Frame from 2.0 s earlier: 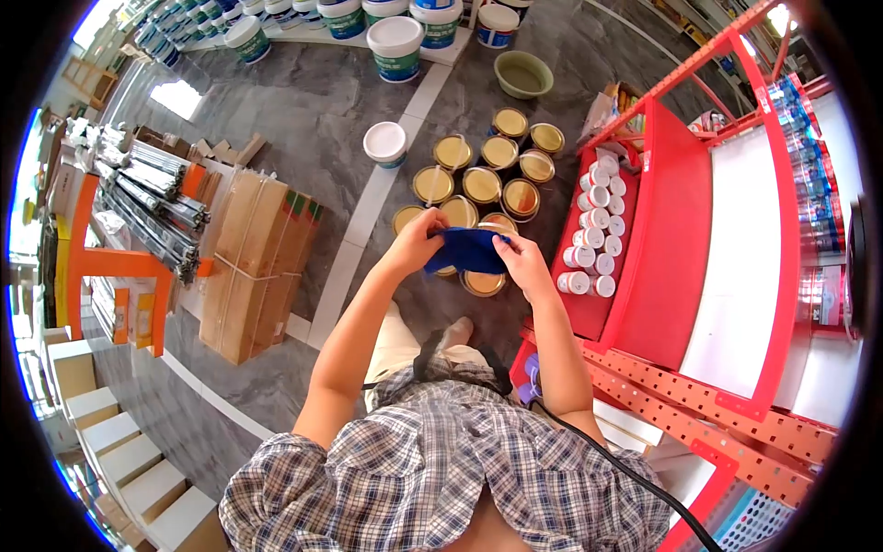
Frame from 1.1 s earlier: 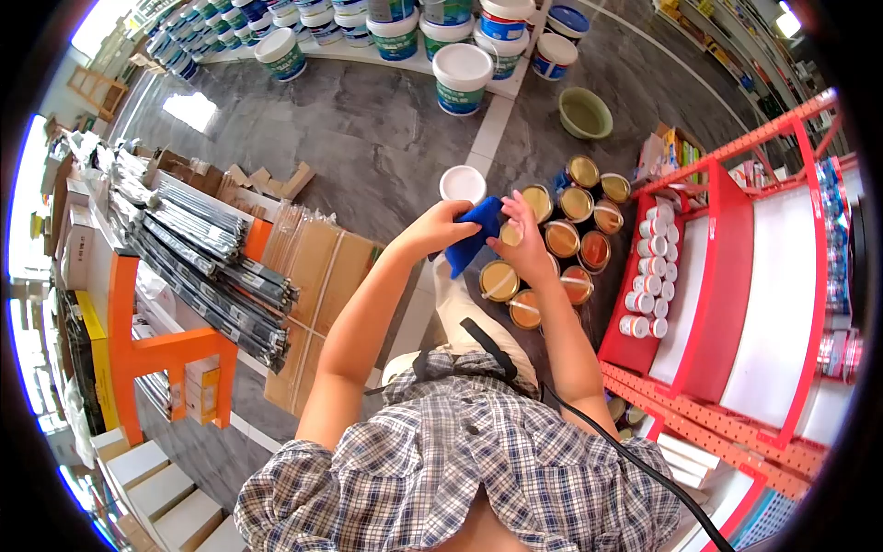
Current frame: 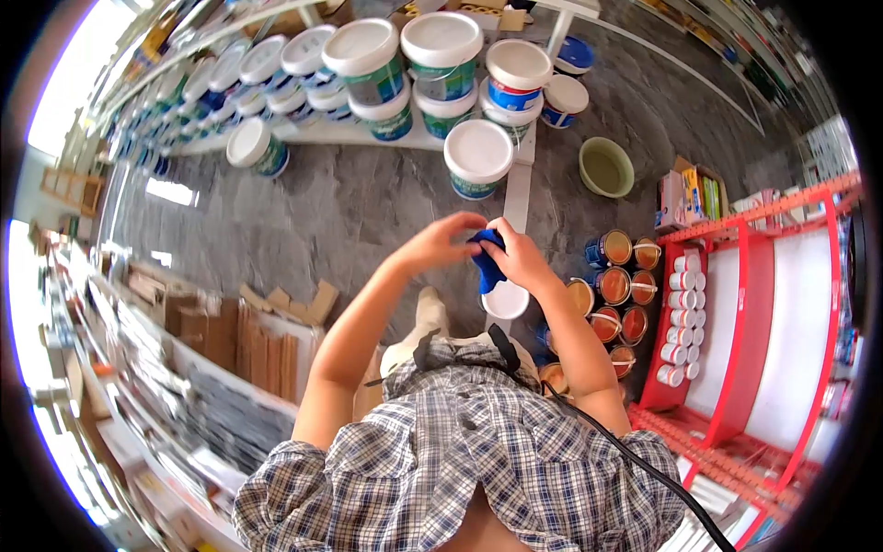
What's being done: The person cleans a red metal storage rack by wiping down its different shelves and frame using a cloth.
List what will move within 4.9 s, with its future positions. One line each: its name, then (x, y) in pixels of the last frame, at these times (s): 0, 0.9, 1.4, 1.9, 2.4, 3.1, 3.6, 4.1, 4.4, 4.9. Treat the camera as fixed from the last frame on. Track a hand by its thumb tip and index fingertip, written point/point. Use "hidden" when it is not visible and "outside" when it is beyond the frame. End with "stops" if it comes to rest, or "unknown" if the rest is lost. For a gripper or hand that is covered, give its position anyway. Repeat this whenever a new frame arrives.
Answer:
blue cleaning cloth: (488, 258) (636, 182) (695, 166) (762, 187) (831, 183) (818, 186) (770, 211) (763, 214) (743, 220) (757, 223)
left hand: (477, 246)/(482, 219) (642, 163)/(645, 169) (701, 160)/(711, 162) (746, 159)/(751, 162) (773, 171)/(777, 174) (765, 175)/(768, 177) (759, 181)/(761, 183) (747, 180)/(749, 182) (737, 177)/(740, 179) (738, 175)/(740, 178)
right hand: (482, 242)/(489, 232) (653, 179)/(647, 182) (697, 167)/(699, 174) (760, 189)/(769, 194) (825, 180)/(827, 176) (814, 194)/(818, 182) (765, 210)/(767, 201) (758, 212)/(760, 205) (737, 218)/(740, 213) (749, 218)/(750, 214)

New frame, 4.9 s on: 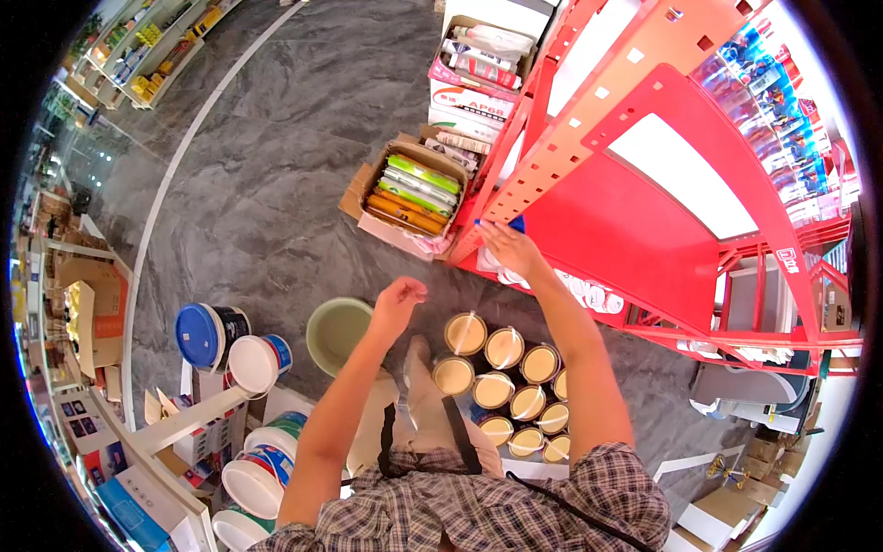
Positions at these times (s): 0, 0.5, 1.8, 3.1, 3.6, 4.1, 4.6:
blue cleaning cloth: (510, 224) (475, 258) (563, 160) (501, 216) (526, 210) (455, 128) (517, 126)
left hand: (413, 295)/(420, 289) (420, 296)/(426, 290) (433, 93)/(437, 105) (417, 133)/(417, 144) (413, 130)/(412, 138) (381, 112)/(381, 120) (440, 99)/(456, 99)
right hand: (495, 245)/(487, 231) (462, 282)/(454, 267) (524, 170)/(536, 130) (476, 219)/(492, 194) (494, 200)/(513, 174) (429, 139)/(451, 123) (489, 131)/(520, 124)

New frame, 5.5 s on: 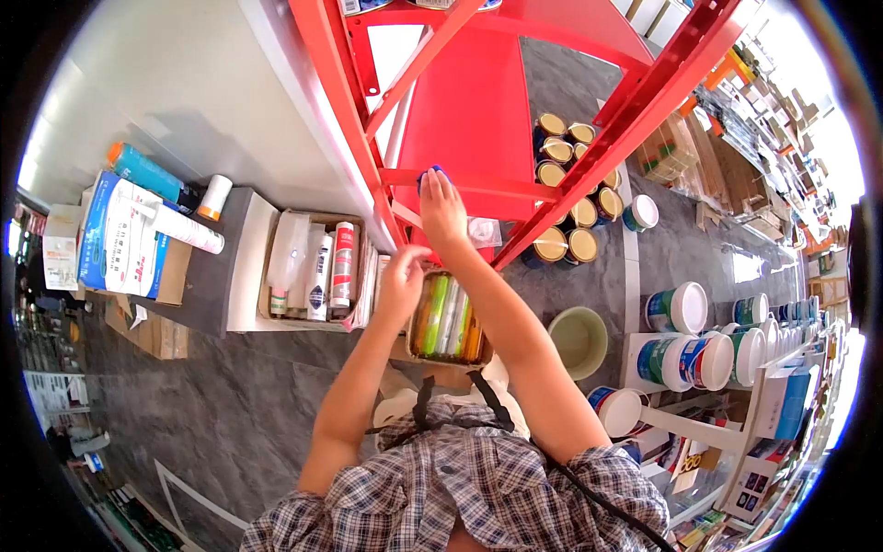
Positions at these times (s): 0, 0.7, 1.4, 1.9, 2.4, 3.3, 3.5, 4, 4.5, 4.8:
blue cleaning cloth: (430, 175) hidden hidden (482, 184) (521, 158) (394, 170) (482, 176) (531, 209) (405, 198) (404, 218)
right hand: (429, 198)/(430, 173) (384, 190)/(387, 162) (386, 187)/(388, 161) (492, 196)/(487, 170) (530, 165)/(531, 139) (401, 172)/(404, 171) (486, 179)/(485, 167) (547, 204)/(544, 191) (410, 192)/(408, 181) (401, 213)/(394, 201)

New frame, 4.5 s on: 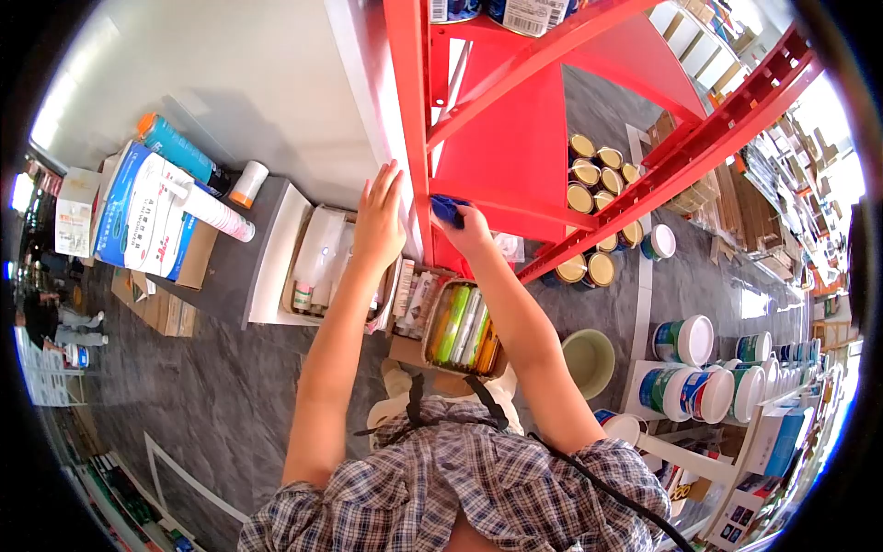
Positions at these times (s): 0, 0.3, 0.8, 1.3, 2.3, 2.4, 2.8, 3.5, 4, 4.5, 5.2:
blue cleaning cloth: (447, 210) (452, 233) outside (382, 33) (440, 184) (436, 191) (431, 135) (572, 7) outside outside hidden
left hand: (393, 209)/(403, 172) (391, 217)/(393, 180) (385, 228)/(390, 191) (370, 241)/(370, 208) (368, 268)/(368, 244) (367, 274)/(365, 248) (382, 226)/(387, 193) (410, 178)/(414, 130) (457, 138)/(463, 84) (463, 110)/(443, 52) (452, 106)/(434, 51)
right hand: (453, 204)/(451, 193) (451, 227)/(444, 214) outside (411, 82)/(375, 50) (431, 214)/(411, 199) (426, 216)/(409, 199) (432, 181)/(415, 160) (575, 27)/(576, 6) outside outside unknown

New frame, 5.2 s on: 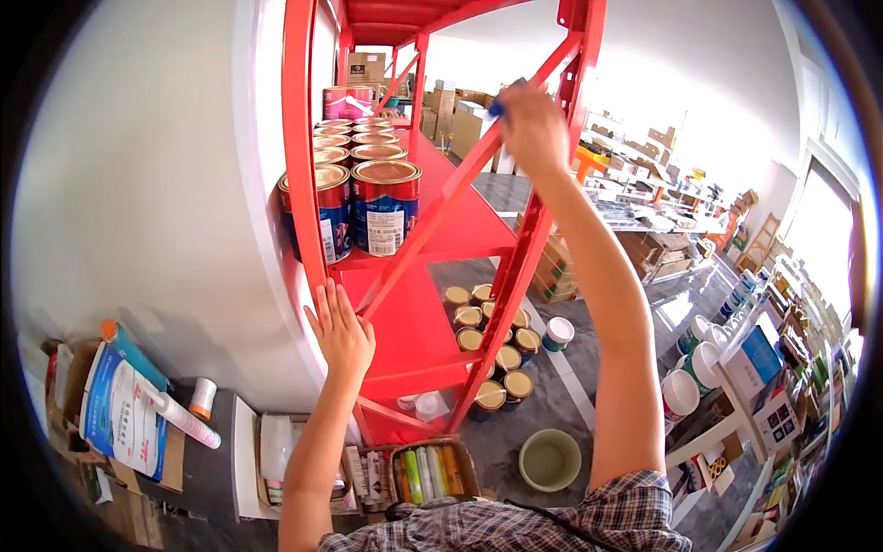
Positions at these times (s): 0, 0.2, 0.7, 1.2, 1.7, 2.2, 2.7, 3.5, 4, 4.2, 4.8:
blue cleaning cloth: (502, 102) (546, 50) (401, 248) (547, 78) (372, 301) (360, 350) (436, 354) (359, 329) (438, 399) (435, 400) (389, 366)
left hand: (354, 317)/(336, 286) (352, 328)/(337, 294) (341, 338)/(324, 305) (349, 340)/(326, 303) (334, 345)/(323, 305) (348, 362)/(345, 324) (360, 383)/(354, 349) (345, 361)/(330, 322) (359, 389)/(357, 370) (366, 422)/(362, 405) (374, 450)/(372, 435)
right hand: (505, 121)/(504, 101) (543, 60)/(556, 36) (400, 264)/(416, 230) (553, 61)/(548, 66) (370, 297)/(392, 279) (351, 359)/(346, 352) (442, 346)/(433, 337) (364, 330)/(354, 309) (440, 399)/(440, 384) (442, 397)/(439, 383) (350, 371)/(357, 370)

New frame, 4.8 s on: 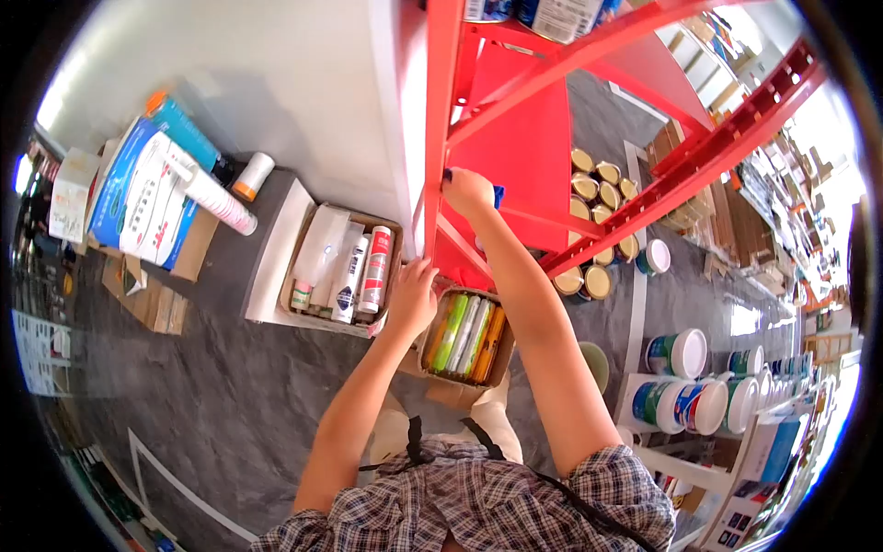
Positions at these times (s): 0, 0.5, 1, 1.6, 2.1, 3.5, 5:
blue cleaning cloth: (493, 195) (571, 214) (463, 150) (500, 318) (578, 327) (669, 368) (744, 252)
left hand: (428, 288)/(435, 270) (451, 284)/(458, 266) (396, 290)/(400, 272) (433, 286)/(441, 266) (567, 325)/(574, 300) (670, 357)/(664, 341) (737, 214)/(737, 213)
right hand: (443, 182)/(452, 184) (566, 216)/(574, 209) (419, 177)/(407, 155) (509, 319)/(503, 299) (578, 332)/(584, 312) (665, 380)/(685, 362) (745, 261)/(748, 249)

